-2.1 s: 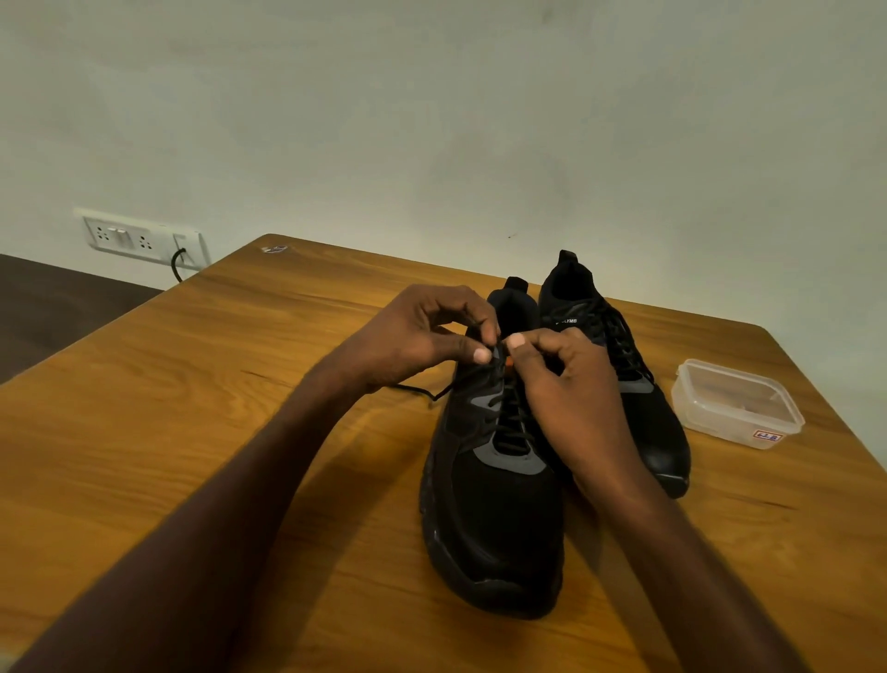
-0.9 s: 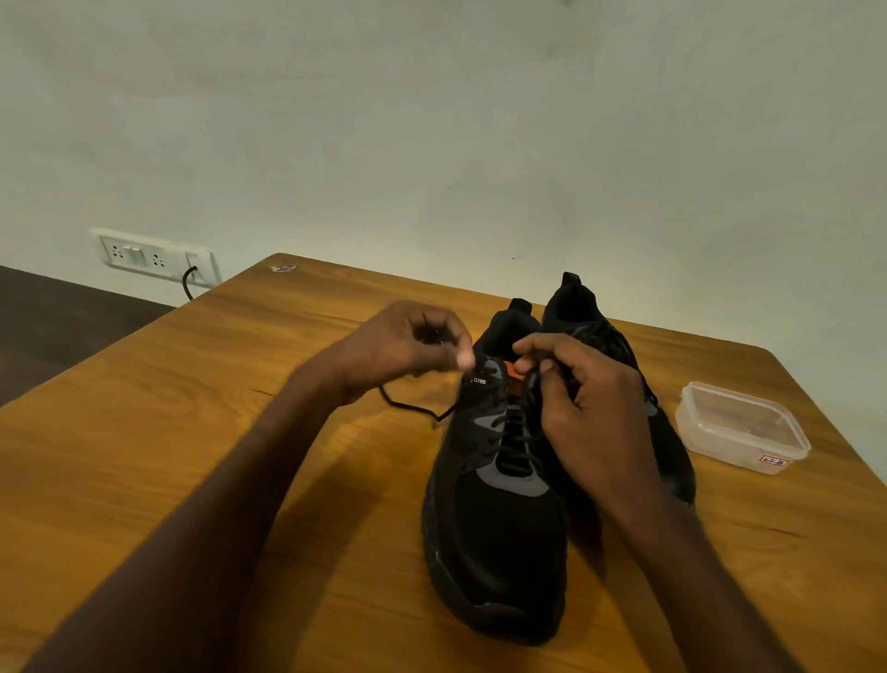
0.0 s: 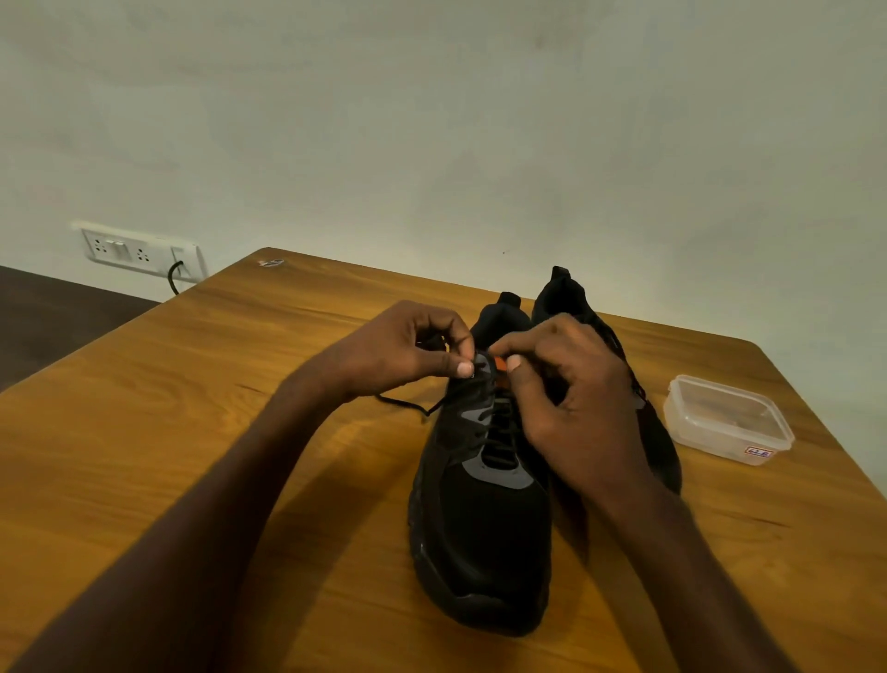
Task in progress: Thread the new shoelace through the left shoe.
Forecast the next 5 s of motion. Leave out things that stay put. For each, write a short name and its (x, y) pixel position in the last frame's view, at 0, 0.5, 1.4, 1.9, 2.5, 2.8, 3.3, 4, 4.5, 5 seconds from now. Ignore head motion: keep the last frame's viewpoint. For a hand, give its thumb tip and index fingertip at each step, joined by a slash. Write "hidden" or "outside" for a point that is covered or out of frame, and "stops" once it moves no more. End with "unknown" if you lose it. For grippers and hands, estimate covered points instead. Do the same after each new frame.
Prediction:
black shoelace: (488, 405) (466, 405) (507, 384) (502, 405) (485, 388) (489, 394) (489, 392) (489, 409) (489, 408) (484, 403)
left hand: (468, 368)/(466, 359) (464, 367)/(432, 373) (472, 351)/(448, 361) (507, 341)/(507, 351) (435, 263)/(448, 322) (493, 345)/(490, 346) (499, 341)/(500, 341) (502, 367)/(503, 372) (504, 365)/(501, 370) (483, 345)/(503, 357)
right hand: (515, 357)/(497, 343) (485, 369)/(499, 379) (655, 296)/(652, 276) (525, 345)/(520, 332) (547, 340)/(546, 327) (530, 345)/(519, 322) (557, 344)/(536, 315) (542, 379)/(513, 362) (539, 375)/(513, 354) (536, 370)/(525, 342)

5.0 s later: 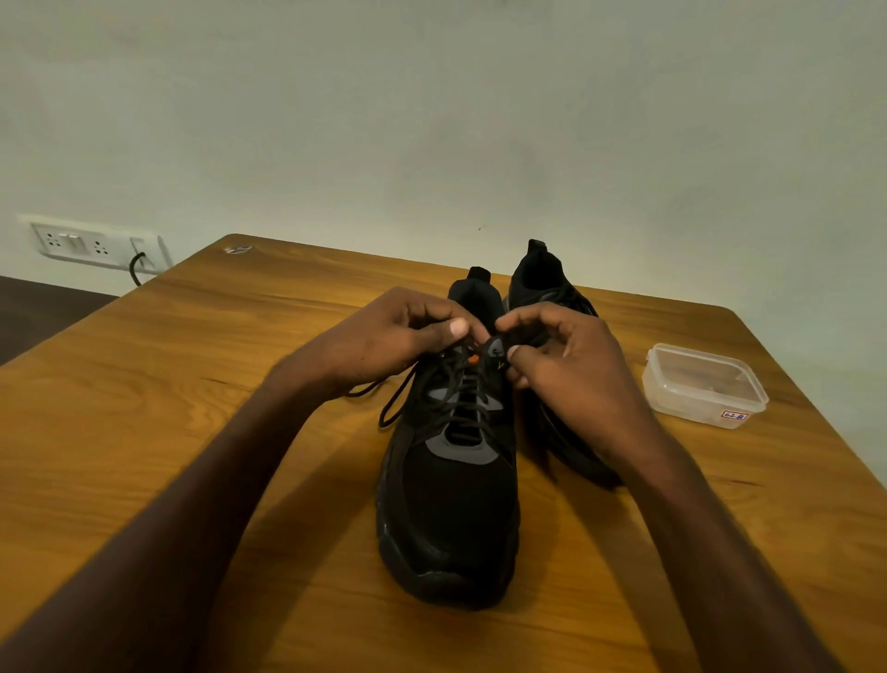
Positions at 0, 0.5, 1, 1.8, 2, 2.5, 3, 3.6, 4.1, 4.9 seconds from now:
black sneaker: (452, 448) (443, 442) (453, 429) stops
black shoelace: (460, 383) (455, 381) (460, 365) (466, 367) (467, 369) (466, 372) (462, 371) (440, 364) (467, 350) (464, 350)
left hand: (456, 323)/(478, 335) (468, 330)/(469, 343) (453, 314)/(460, 330) (440, 342)/(431, 336) (436, 341)/(431, 339) (431, 337)/(425, 335) (431, 305)/(428, 329) (438, 332)/(462, 322) (414, 269)/(451, 261) (460, 301)/(468, 274)
right hand: (512, 347)/(499, 318) (491, 347)/(490, 352) (506, 318)/(516, 309) (553, 305)/(549, 303) (520, 317)/(530, 297) (505, 331)/(513, 301) (484, 343)/(465, 347) (432, 353)/(453, 324) (550, 283)/(527, 260) (516, 298)/(498, 277)

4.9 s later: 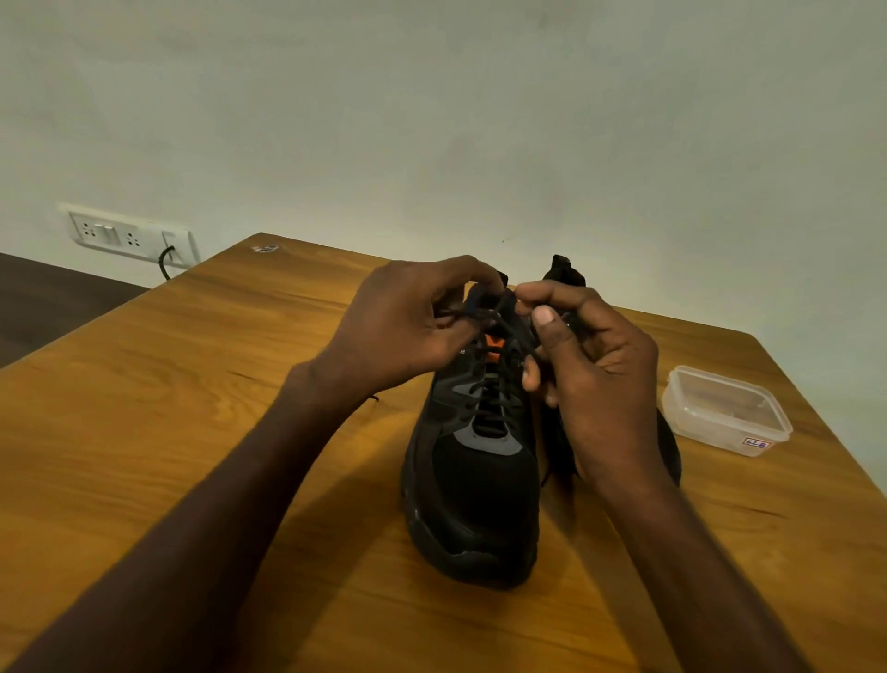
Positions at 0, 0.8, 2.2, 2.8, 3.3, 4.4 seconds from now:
left hand: (489, 312)/(499, 286) (502, 346)/(514, 322) (468, 270)/(460, 301) (495, 289)/(486, 323) (443, 311)/(422, 328) (457, 337)/(451, 335)
right hand: (547, 312)/(529, 291) (558, 323)/(543, 307) (659, 276)/(634, 317) (503, 333)/(519, 316) (565, 342)/(594, 292) (539, 335)/(529, 324)

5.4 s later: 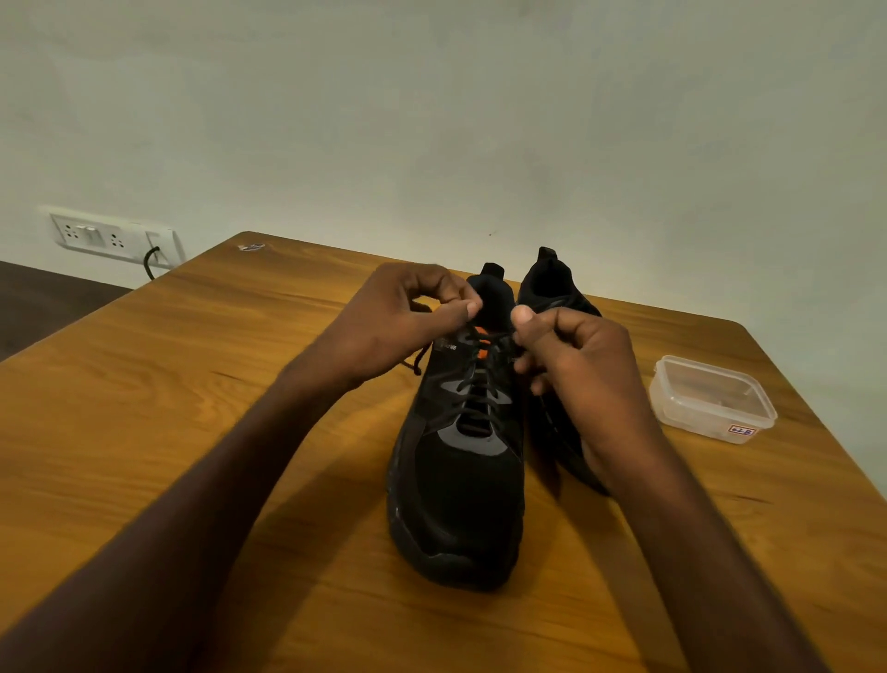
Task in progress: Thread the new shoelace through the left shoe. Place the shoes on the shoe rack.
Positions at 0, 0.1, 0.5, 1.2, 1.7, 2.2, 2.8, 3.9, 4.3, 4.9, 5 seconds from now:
black sneaker: (460, 437) (460, 437) (460, 437) (460, 437) (460, 437) (460, 437) (460, 437) (460, 437) (475, 404) (478, 402) (477, 412)
black sneaker: (561, 354) (561, 354) (561, 354) (561, 354) (561, 354) (561, 354) (561, 354) (561, 354) (561, 354) (579, 389) (583, 400)
left hand: (468, 307)/(455, 326) (472, 300)/(465, 319) (479, 281)/(459, 305) (489, 323)/(485, 294) (496, 317)/(484, 317) (500, 327)/(483, 324) (479, 320)/(454, 314) (421, 295)/(417, 302) (463, 319)/(434, 287) (488, 357)/(466, 271) (489, 365)/(466, 276)
right hand: (525, 309)/(513, 335) (530, 302)/(506, 325) (531, 307)/(507, 305) (514, 332)/(501, 299) (534, 299)/(508, 320) (531, 313)/(512, 325) (488, 332)/(493, 322) (596, 329)/(599, 336) (569, 326)/(608, 299) (527, 368)/(572, 329) (526, 379)/(573, 333)

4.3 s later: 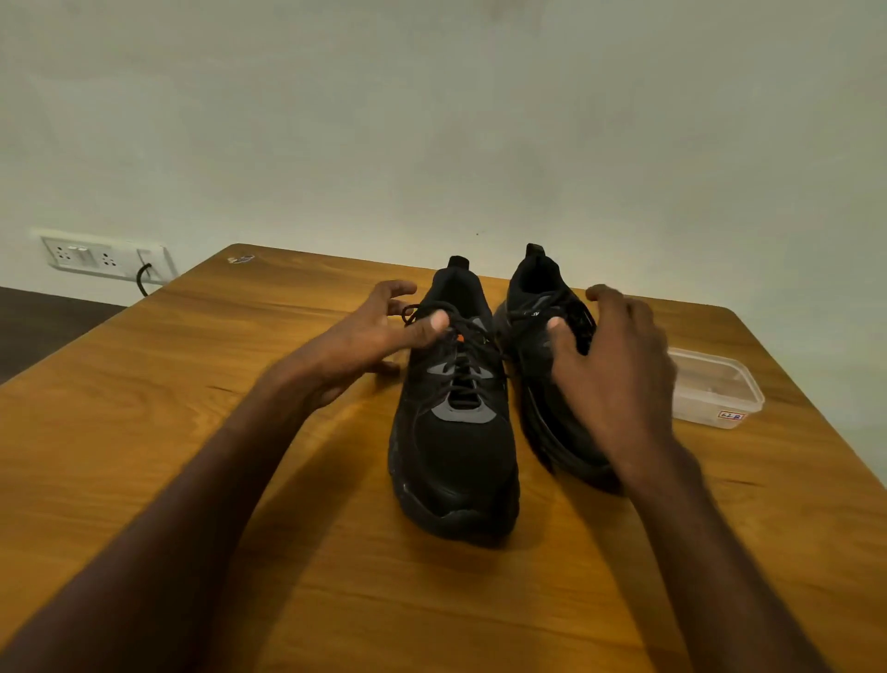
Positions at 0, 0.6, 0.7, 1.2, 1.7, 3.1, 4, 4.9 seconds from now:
black sneaker: (455, 405) (461, 399) (460, 408) (476, 561) (430, 534) (486, 561) outside (838, 535)
black sneaker: (549, 368) (555, 377) (559, 386) (570, 470) (610, 498) outside outside outside
black shoelace: (462, 346) (468, 347) (468, 354) (473, 485) hidden (507, 458) outside (846, 508)
left hand: (448, 320)/(420, 289) (475, 356)/(450, 273) (475, 365)/(450, 278) (492, 351)/(432, 313) (561, 385)/(516, 371) (481, 572)/(439, 538) outside (866, 547)/(822, 512)
right hand: (553, 321)/(591, 292) (514, 365)/(557, 324) (513, 376)/(558, 328) (577, 454)/(618, 378) outside/(443, 535) (706, 620)/(725, 522) outside outside

